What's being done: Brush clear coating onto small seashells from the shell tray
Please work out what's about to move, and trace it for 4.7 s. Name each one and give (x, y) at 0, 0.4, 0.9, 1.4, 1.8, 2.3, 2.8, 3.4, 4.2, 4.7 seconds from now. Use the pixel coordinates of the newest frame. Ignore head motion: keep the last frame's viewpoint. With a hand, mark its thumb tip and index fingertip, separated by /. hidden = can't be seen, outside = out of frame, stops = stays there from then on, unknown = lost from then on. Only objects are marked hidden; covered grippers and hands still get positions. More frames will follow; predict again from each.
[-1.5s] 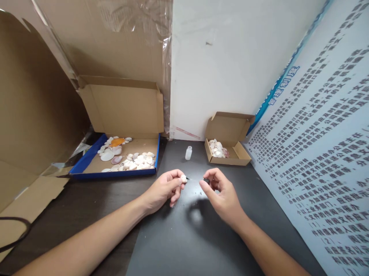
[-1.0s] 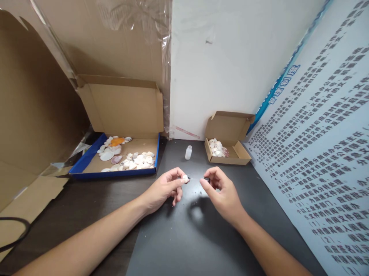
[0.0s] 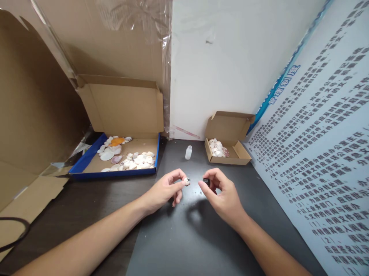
left hand: (190, 182)/(185, 184) (190, 181)/(184, 183) (189, 179)/(184, 182) (187, 176)/(185, 175) (187, 176)/(185, 177) (189, 180)/(185, 176) (190, 180)/(185, 179) (191, 181)/(186, 180) (190, 181)/(189, 180) (187, 176)/(188, 183)

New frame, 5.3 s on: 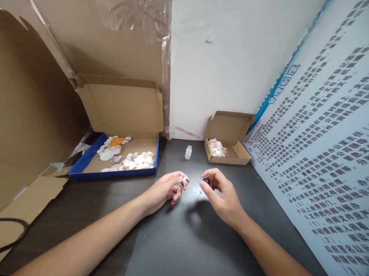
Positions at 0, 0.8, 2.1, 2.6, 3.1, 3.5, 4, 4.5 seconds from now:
black-capped applicator brush: (204, 181) (206, 181) (204, 182) (203, 182) (207, 179) (201, 172) (202, 176) (203, 179)
right hand: (203, 182)/(203, 179) (202, 181)/(209, 181) (199, 183)/(208, 184) (199, 184)/(207, 183) (203, 180)/(204, 180) (198, 171)/(196, 172) (202, 177)/(203, 176) (200, 182)/(199, 180)

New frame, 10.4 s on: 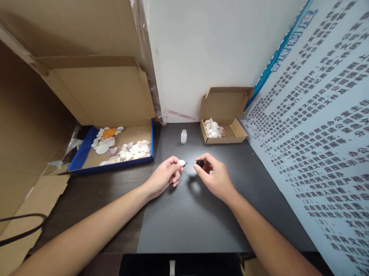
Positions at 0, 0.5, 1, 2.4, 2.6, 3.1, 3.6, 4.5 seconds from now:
right hand: (196, 164)/(197, 163) (196, 165)/(196, 162) (196, 164)/(197, 162) (193, 168)/(199, 168) (194, 167)/(201, 167) (191, 171)/(199, 171) (192, 169)/(200, 170) (193, 168)/(201, 168)

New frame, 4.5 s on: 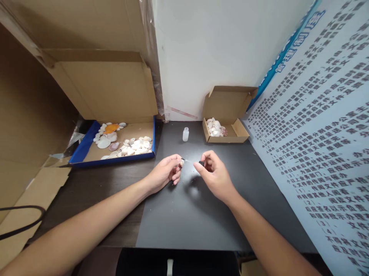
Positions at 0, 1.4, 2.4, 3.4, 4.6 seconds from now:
small white seashell: (182, 163) (183, 162) (184, 161) (183, 161) (137, 139)
left hand: (184, 160)/(181, 165) (187, 163)/(183, 164) (187, 162)/(182, 165) (187, 163)/(182, 165) (136, 140)/(137, 140)

